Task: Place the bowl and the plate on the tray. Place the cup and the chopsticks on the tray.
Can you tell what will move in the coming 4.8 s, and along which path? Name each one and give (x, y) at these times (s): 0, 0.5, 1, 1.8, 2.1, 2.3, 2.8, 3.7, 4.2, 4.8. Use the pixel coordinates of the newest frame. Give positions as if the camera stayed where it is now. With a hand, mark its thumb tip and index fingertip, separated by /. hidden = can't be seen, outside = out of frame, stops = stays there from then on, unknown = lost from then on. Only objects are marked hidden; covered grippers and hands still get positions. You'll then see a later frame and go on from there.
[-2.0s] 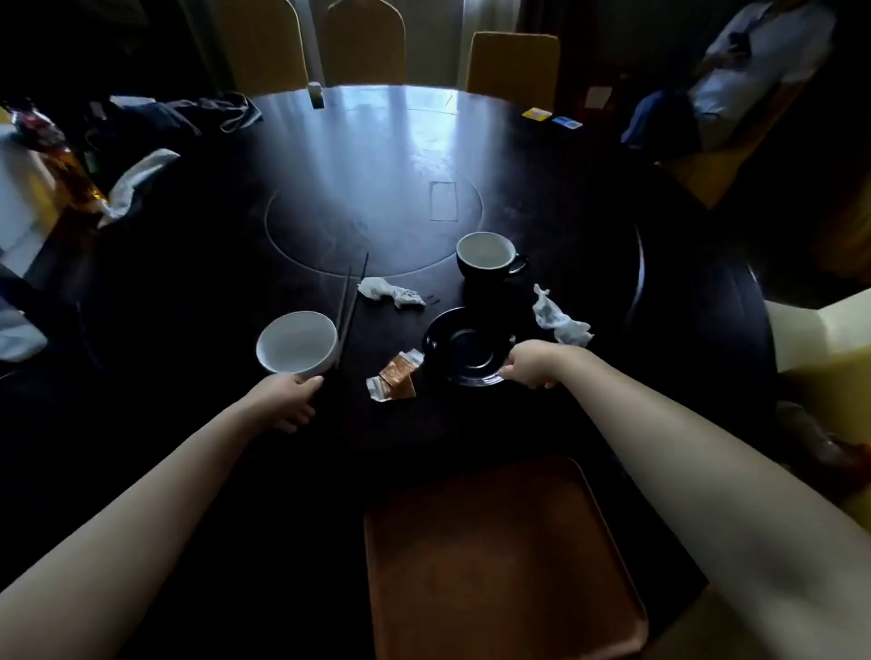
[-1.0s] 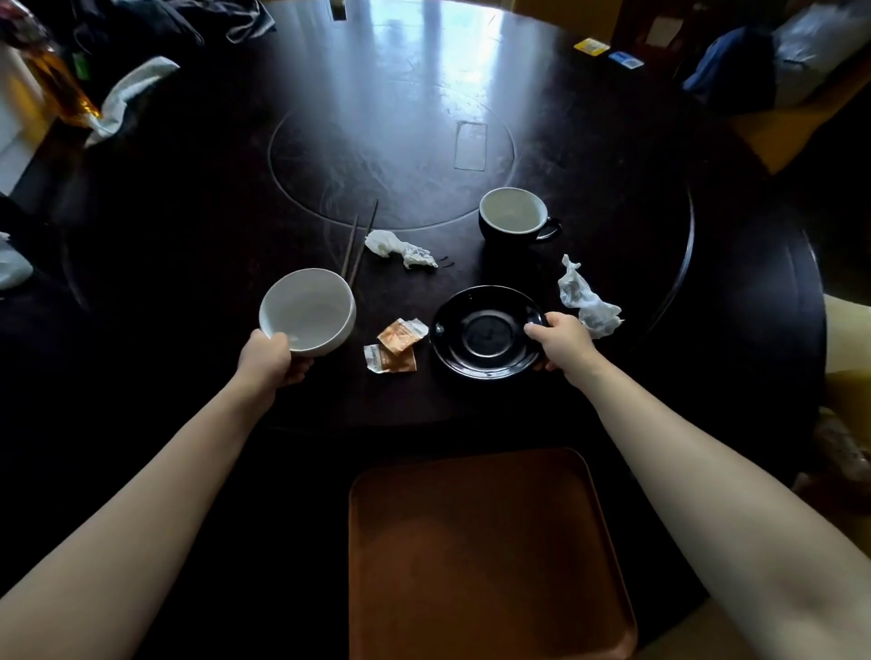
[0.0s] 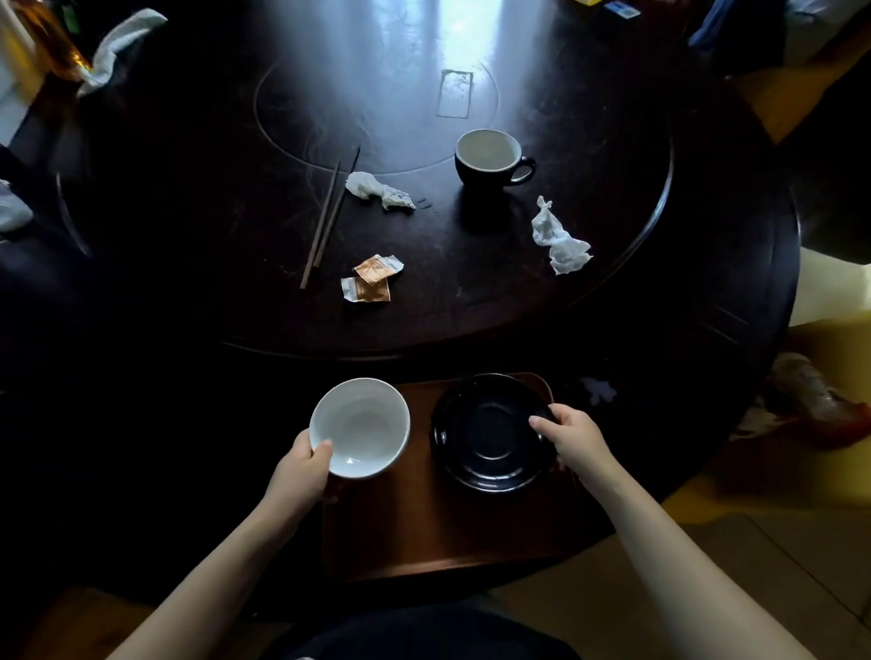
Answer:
white bowl: (359, 427) (368, 443) (372, 454) (374, 461) stops
black plate: (493, 433) (491, 441) (494, 451) stops
black cup with white inside: (489, 158) (489, 158) (489, 158) (489, 158) (489, 158) (489, 157) (484, 156) (487, 219) (544, 292) (542, 354)
pair of dark chopsticks: (328, 218) (328, 218) (328, 218) (328, 218) (331, 201) (334, 199) (331, 208) (334, 193) (424, 173) (422, 217)
left hand: (326, 438)/(328, 425) (341, 455)/(334, 444) (339, 453)/(334, 457) (323, 240)/(309, 238) (331, 233)/(309, 226) (327, 231)/(311, 226) (333, 232)/(309, 225) (341, 213)/(351, 200) (440, 194)/(448, 185) (431, 225)/(448, 230)
right hand: (531, 420)/(525, 426) (529, 439)/(548, 418) (531, 445)/(557, 459) (511, 249)/(526, 258) (520, 187)/(533, 164) (520, 180)/(531, 163) (509, 189)/(509, 193) (512, 251)/(522, 269) (566, 334)/(572, 358) (570, 392)/(579, 412)

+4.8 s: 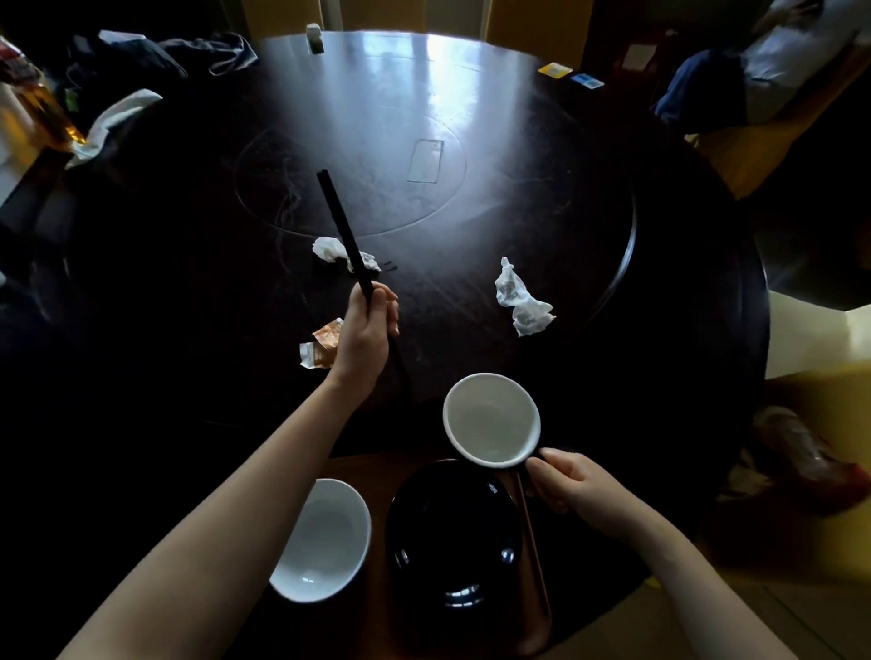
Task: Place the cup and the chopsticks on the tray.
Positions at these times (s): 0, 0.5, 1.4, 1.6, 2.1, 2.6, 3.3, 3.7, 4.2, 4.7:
white bowl: (324, 542) (324, 542) (324, 542) (324, 542) (314, 526) (313, 530) (314, 529) (315, 530) (324, 516) (325, 511)
black plate: (453, 536) (453, 536) (453, 536) (453, 536) (453, 536) (453, 536) (453, 536) (453, 536) (453, 536) (450, 510)
black cup with white inside: (491, 420) (440, 521) (437, 522) (437, 522) (437, 522) (437, 522) (437, 522) (437, 522) (437, 522) (434, 508)
pair of dark chopsticks: (366, 283) (317, 320) (323, 333) (318, 382) (430, 441) (416, 448) (426, 448) (425, 449) (417, 452) (417, 452)
left hand: (377, 289)/(392, 296) (323, 313)/(344, 324) (338, 334)/(360, 356) (323, 375)/(345, 381) (277, 540)/(263, 522) (278, 551)/(269, 528) (280, 550)/(269, 527) (278, 549)/(268, 526) (284, 534)/(278, 515) (288, 528)/(281, 509)
right hand: (519, 462)/(529, 484) (485, 536)/(498, 554) (395, 427)/(381, 409) (401, 430)/(385, 404) (488, 452)/(470, 434) (488, 461)/(463, 435) (495, 458)/(489, 443) (498, 458)/(493, 448) (518, 513)/(520, 515) (498, 526)/(498, 529)

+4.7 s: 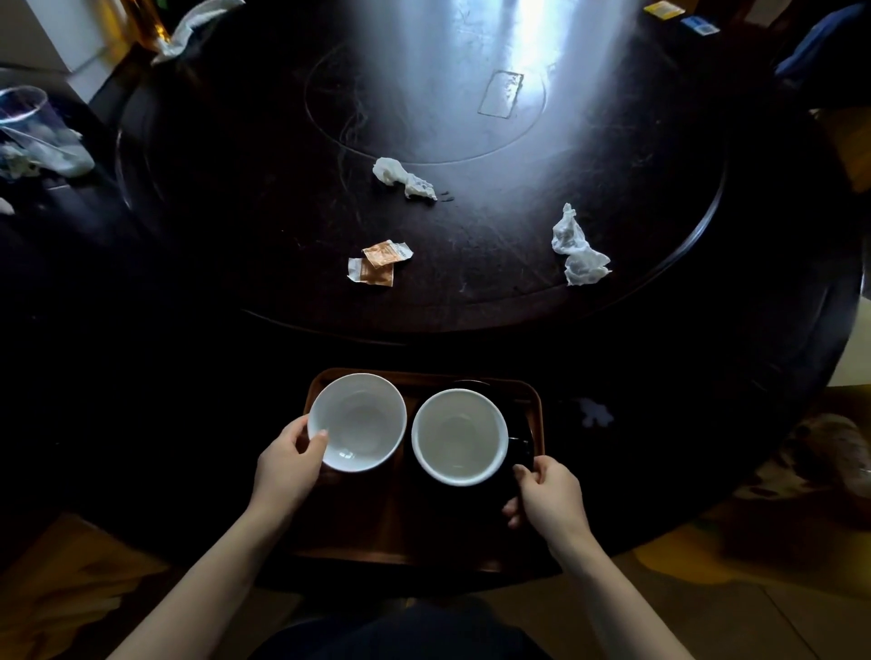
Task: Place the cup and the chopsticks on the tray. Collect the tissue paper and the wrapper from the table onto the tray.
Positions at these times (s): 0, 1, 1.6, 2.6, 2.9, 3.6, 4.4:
orange and white wrapper: (378, 263) (378, 263) (386, 259) (357, 237) (355, 237) (382, 249) (411, 348)
twisted stained white tissue: (404, 178) (404, 178) (404, 178) (404, 178) (396, 176) (408, 189) (423, 330)
crumpled white tissue: (578, 248) (578, 248) (564, 227) (471, 198) (462, 191) (457, 214) hidden
left hand: (321, 429)/(317, 413) (338, 308)/(332, 307) (383, 259)/(361, 243) (349, 241)/(353, 233) (350, 245)/(342, 221) (370, 259)/(374, 232) (420, 320)/(434, 331)
right hand: (519, 466)/(520, 468) (573, 371)/(561, 372) (566, 249)/(567, 228) (425, 165)/(422, 167) (413, 182)/(414, 186) (428, 176)/(424, 173) (446, 324)/(444, 318)

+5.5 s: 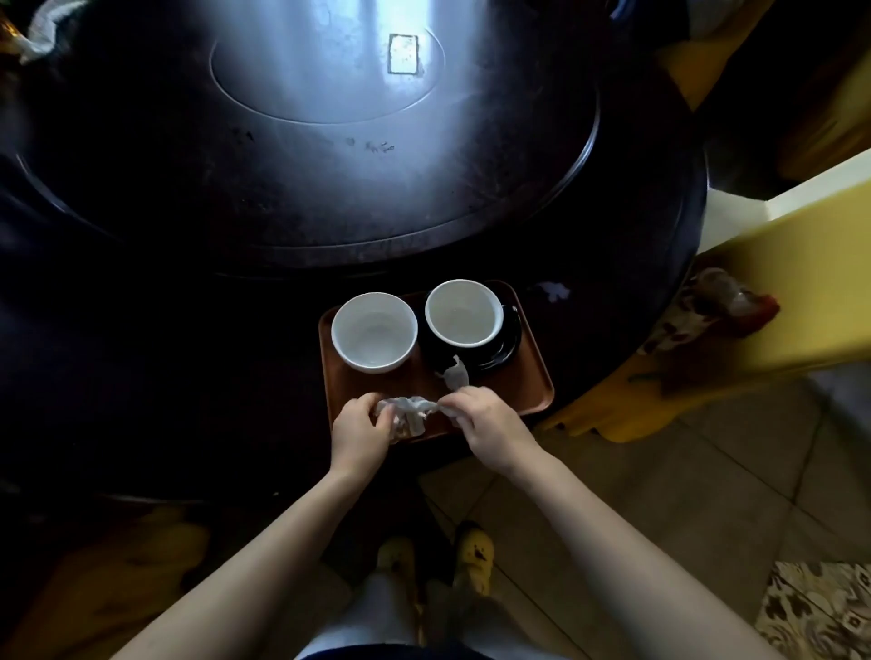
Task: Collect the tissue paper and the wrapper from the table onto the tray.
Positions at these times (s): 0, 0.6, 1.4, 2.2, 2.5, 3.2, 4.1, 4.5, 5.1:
twisted stained white tissue: (415, 411) (442, 394) (446, 401) stops
crumpled white tissue: (456, 376) (459, 415) (477, 413) (527, 326) (557, 310) (630, 298) (544, 252) (567, 292) (526, 264)
left hand: (388, 403)/(387, 400) (425, 398)/(431, 391) (415, 455)/(399, 402) (518, 350)/(523, 323) (533, 316)/(540, 314) (622, 288)/(631, 290) (586, 341)/(544, 333) stops
right hand: (455, 411)/(440, 401) (466, 413)/(467, 404) (493, 409)/(492, 403) (545, 314)/(538, 315) (609, 274)/(592, 276) (629, 304)/(621, 288) (556, 259)/(550, 258) (585, 296)/(573, 293) (541, 255)/(523, 249)

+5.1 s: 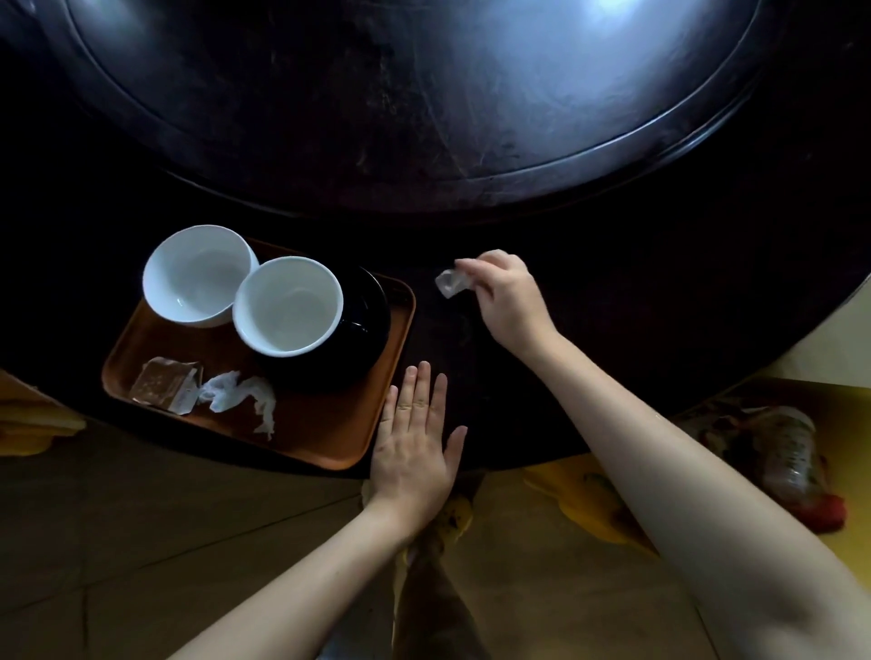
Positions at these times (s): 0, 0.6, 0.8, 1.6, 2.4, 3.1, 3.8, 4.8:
crumpled white tissue: (453, 282) (462, 367) (479, 402) (521, 398) (490, 363) (438, 327) (487, 483) (390, 390)
left hand: (459, 420)/(430, 377) (458, 420)/(429, 376) (458, 420)/(429, 373) (458, 422)/(429, 373) (459, 423)/(429, 374) (454, 444)/(424, 393) (457, 446)/(426, 395) (324, 497)/(354, 449)
right hand: (478, 280)/(462, 260) (493, 382)/(466, 366) (512, 419)/(484, 398) (524, 396)/(516, 387) (503, 364)/(503, 364) (442, 330)/(443, 326) (504, 488)/(494, 481) (374, 398)/(380, 398)

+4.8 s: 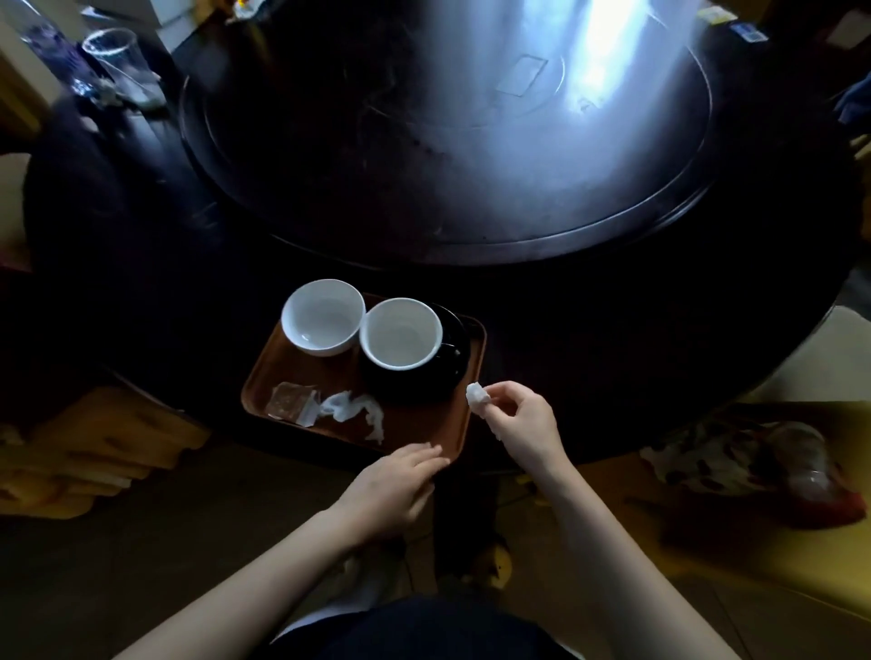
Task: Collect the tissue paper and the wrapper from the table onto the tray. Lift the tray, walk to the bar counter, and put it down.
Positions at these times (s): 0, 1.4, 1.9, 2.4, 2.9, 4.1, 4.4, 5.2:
white bowl: (324, 316) (324, 316) (324, 316) (324, 316) (321, 316) (328, 306) (341, 268) (437, 164)
black plate: (419, 352) (419, 352) (419, 352) (419, 352) (416, 357) (435, 360) (459, 327) (568, 253)
black cup with white inside: (401, 335) (401, 335) (401, 335) (401, 335) (400, 335) (420, 333) (441, 296) (562, 204)
orange and white wrapper: (294, 404) (294, 404) (294, 404) (294, 404) (288, 403) (280, 403) (289, 370) (363, 271)
twisted stained white tissue: (351, 410) (351, 410) (351, 410) (351, 410) (347, 410) (350, 416) (364, 386) (448, 304)
crumpled white tissue: (478, 396) (443, 430) (418, 432) (418, 432) (418, 432) (432, 450) (453, 425) (547, 362)
brown tray: (367, 376) (367, 376) (367, 376) (370, 372) (369, 372) (375, 377) (393, 346) (489, 270)
left hand: (439, 479)/(453, 445) (267, 355)/(268, 340) (269, 352)/(267, 339) (278, 338)/(265, 340) (281, 328)/(271, 340) (285, 314)/(285, 322) (298, 278)/(300, 288) (391, 181)/(391, 200)
right hand: (474, 396)/(477, 398) (377, 443)/(375, 437) (451, 402)/(458, 397) (467, 383)/(484, 395) (474, 375)/(484, 387) (497, 393)/(492, 409) (518, 358)/(507, 374) (641, 286)/(621, 314)

